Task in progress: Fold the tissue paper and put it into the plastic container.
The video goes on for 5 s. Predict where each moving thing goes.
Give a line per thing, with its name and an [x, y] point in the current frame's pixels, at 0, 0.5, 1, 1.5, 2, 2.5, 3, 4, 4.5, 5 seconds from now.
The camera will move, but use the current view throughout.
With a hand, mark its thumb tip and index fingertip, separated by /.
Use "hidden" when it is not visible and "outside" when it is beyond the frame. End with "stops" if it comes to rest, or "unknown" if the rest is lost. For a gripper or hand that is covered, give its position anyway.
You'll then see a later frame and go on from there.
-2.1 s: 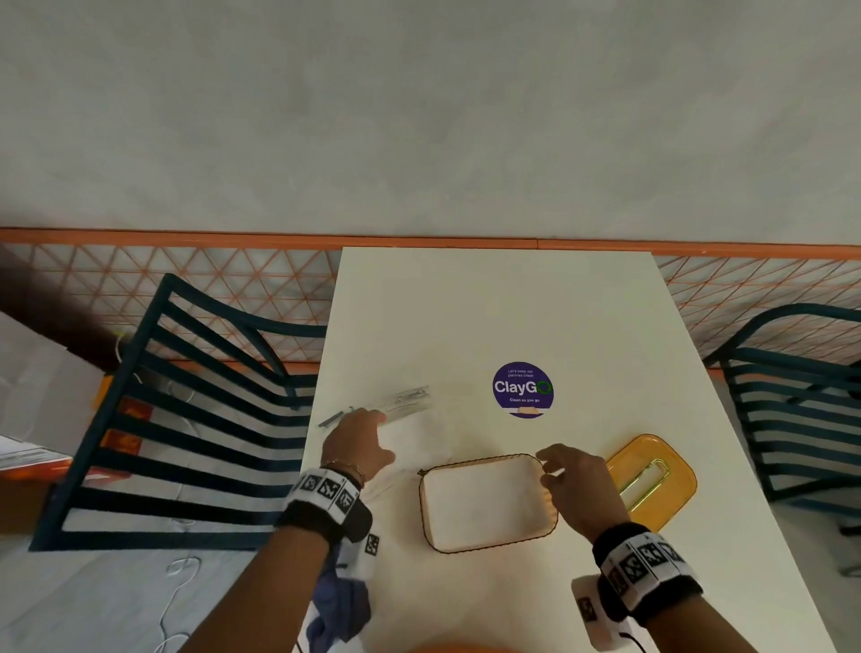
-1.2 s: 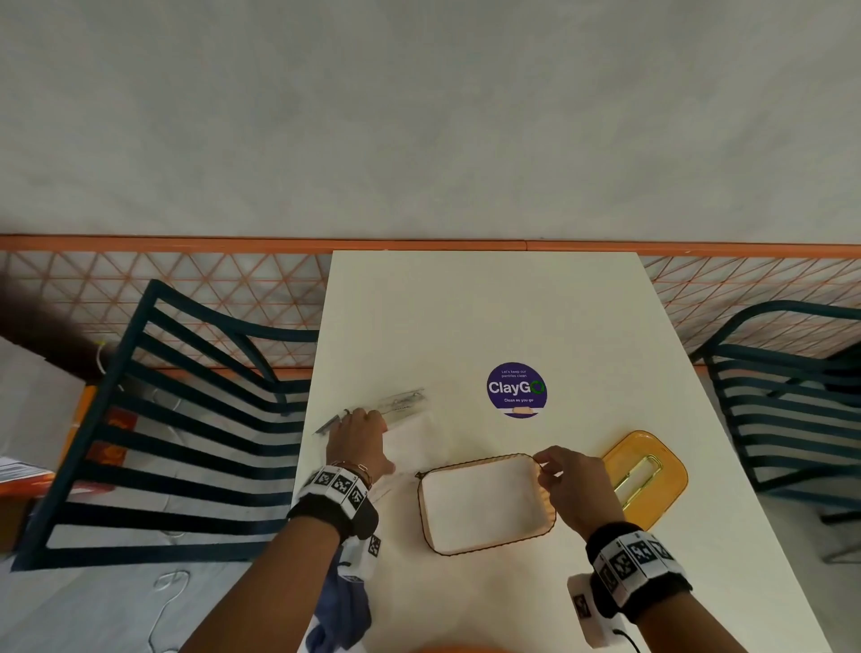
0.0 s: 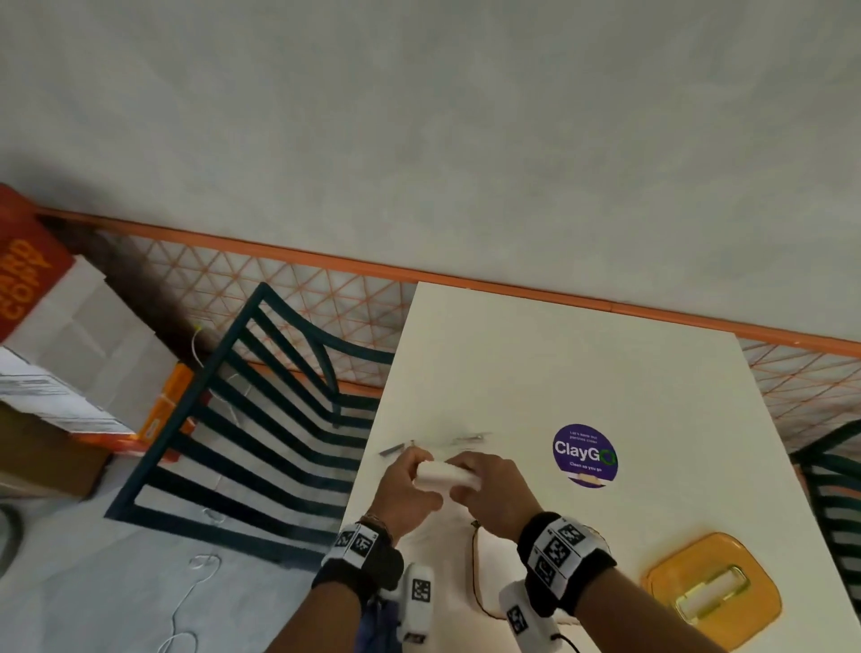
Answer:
white tissue paper stack: [444, 475] [491, 463] [549, 570] [544, 570] [548, 572] [545, 571] [538, 570] [551, 572] stops
clear amber plastic container: [504, 572] [504, 572] [504, 572] [504, 572] [540, 571] [537, 570] [532, 569] [541, 569] stops
left hand: [439, 508]/[439, 469] [461, 481]/[455, 459] [513, 566]/[492, 509] [502, 565]/[484, 505] [519, 621]/[524, 542] [504, 616]/[526, 540] [496, 602]/[516, 551] [549, 599]/[548, 546] [544, 569]/[536, 563] [539, 583]/[532, 563]
right hand: [456, 489]/[444, 469] [528, 458]/[522, 447] [589, 560]/[602, 568] [584, 571]/[592, 556] [592, 638]/[567, 554] [578, 636]/[566, 540] [560, 636]/[558, 536] [565, 611]/[552, 535] [583, 570]/[572, 568] [586, 584]/[569, 557]

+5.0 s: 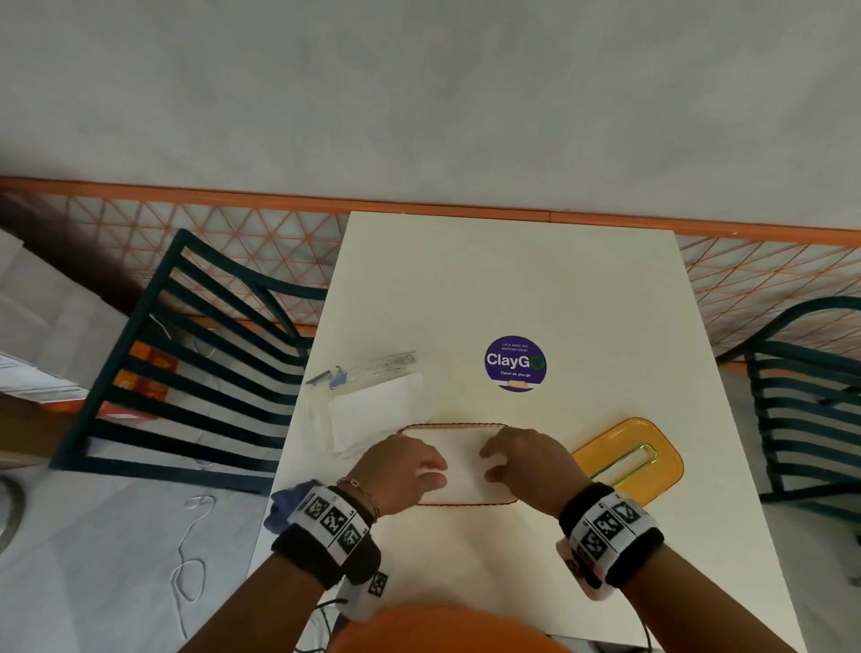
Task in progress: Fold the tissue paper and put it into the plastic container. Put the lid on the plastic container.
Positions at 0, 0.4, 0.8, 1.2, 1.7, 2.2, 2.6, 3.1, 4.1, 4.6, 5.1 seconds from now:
left hand: [447, 477]/[446, 461] [441, 494]/[446, 427] [450, 489]/[447, 427] [452, 447]/[441, 435] [445, 439]/[438, 441] [442, 447]/[439, 448] [438, 448]/[437, 449] [436, 449]/[435, 452] [439, 455]/[434, 462] [436, 493]/[469, 474] [436, 497]/[472, 472]
right hand: [493, 473]/[481, 453] [497, 480]/[472, 430] [493, 484]/[476, 437] [481, 445]/[476, 437] [490, 452]/[493, 449] [491, 445]/[486, 437] [494, 443]/[488, 440] [501, 451]/[494, 453] [490, 459]/[493, 458] [493, 461]/[495, 447] [640, 480]/[606, 423]

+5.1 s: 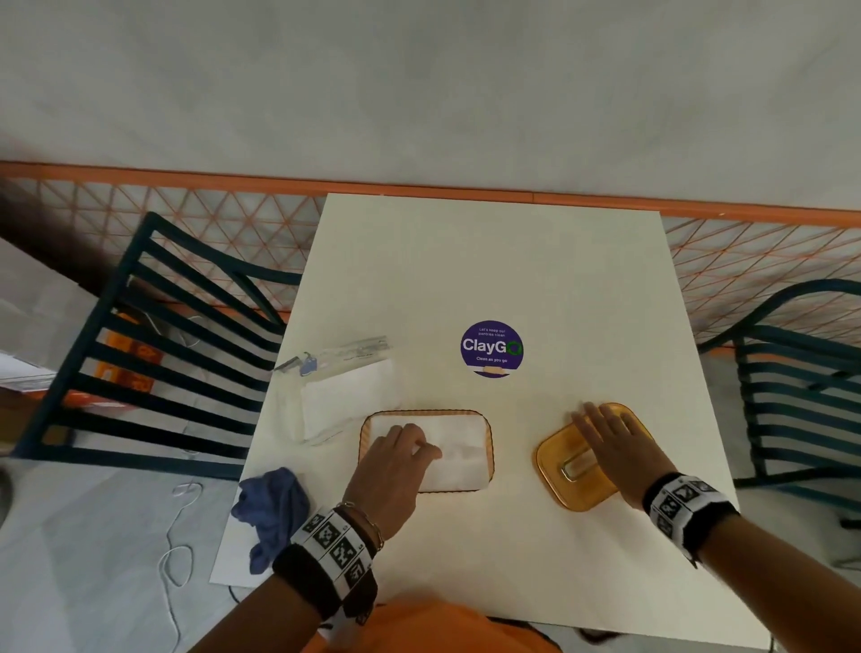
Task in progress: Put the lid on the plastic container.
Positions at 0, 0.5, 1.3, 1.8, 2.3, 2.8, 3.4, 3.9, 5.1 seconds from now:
white tissue paper stack: [436, 451] [427, 455] [409, 449] [409, 449] [409, 449] [409, 449] [409, 449] [409, 449] [421, 452]
amber slotted lid: [593, 456] [616, 488] [428, 444] [413, 448] [414, 447] [416, 450] [427, 448] [416, 448] [517, 432]
left hand: [401, 483]/[438, 458] [399, 478]/[437, 444] [404, 472]/[396, 438] [347, 455]/[355, 446] [361, 454]/[355, 439] [408, 474]/[406, 452] [421, 478]/[405, 452] [402, 501]/[355, 409] [430, 471]/[419, 418]
right hand: [613, 464]/[580, 408] [611, 548]/[614, 446] [443, 507]/[437, 404] [433, 510]/[425, 412] [432, 507]/[426, 412] [431, 503]/[424, 410] [449, 511]/[450, 449] [437, 503]/[428, 394] [509, 504]/[526, 402]

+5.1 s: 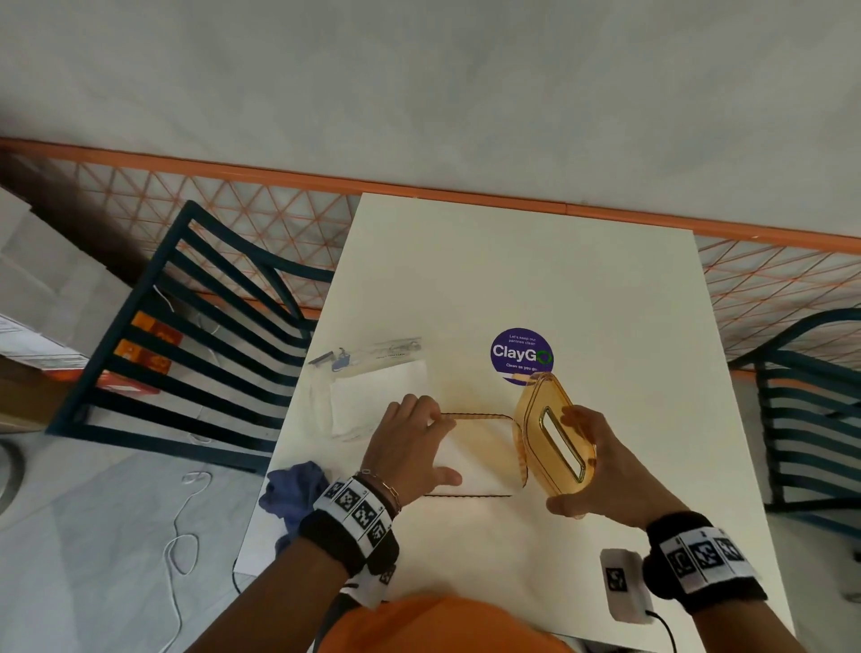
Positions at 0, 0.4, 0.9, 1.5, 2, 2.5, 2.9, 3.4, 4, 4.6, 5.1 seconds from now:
amber slotted lid: [558, 442] [569, 447] [571, 452] [599, 473] [585, 472] stops
left hand: [464, 475]/[453, 421] [457, 440]/[453, 435] [451, 462]/[434, 415] [449, 466]/[427, 419] [453, 478]/[439, 424] [454, 483]/[442, 422] [452, 483]/[438, 422] [456, 473]/[446, 431] [447, 449]/[436, 451] [442, 470]/[448, 457] [437, 465]/[465, 452]
right hand: [548, 513]/[564, 412] [556, 517]/[579, 418] [558, 520]/[581, 420] [587, 528]/[621, 446] [564, 507]/[604, 433] [495, 479]/[491, 427] [487, 477]/[486, 431] [478, 454]/[475, 439] [479, 455]/[479, 455] [478, 451]/[483, 439] [577, 532]/[606, 437]

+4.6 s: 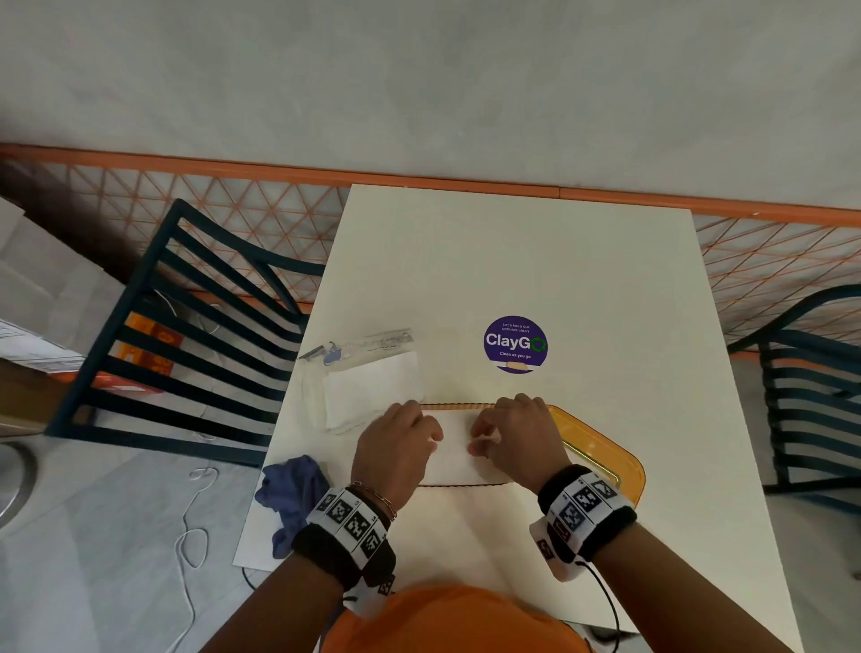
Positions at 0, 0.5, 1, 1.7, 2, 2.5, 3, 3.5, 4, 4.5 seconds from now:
clear amber plastic container: [452, 446] [452, 446] [452, 446] [447, 452] [445, 449] [439, 454] [435, 457] [451, 456] stops
amber slotted lid: [585, 460] [578, 460] [591, 455] [465, 433] [459, 439] [440, 446] [437, 451] [451, 452] [448, 452] [444, 454]
left hand: [433, 460]/[439, 448] [428, 456]/[456, 442] [449, 456]/[457, 443] [448, 470]/[429, 456] [429, 473]/[412, 440] [391, 476]/[382, 440] [389, 474]/[374, 435] [447, 452]/[448, 431] [445, 455]/[434, 436] [403, 430]/[394, 419]
right hand: [469, 441]/[475, 429] [570, 518]/[600, 423] [583, 518]/[614, 439] [494, 500]/[482, 397] [492, 504]/[475, 401] [480, 508]/[459, 407] [472, 506]/[457, 407] [481, 453]/[477, 448] [502, 440]/[501, 434] [486, 440]/[490, 421]

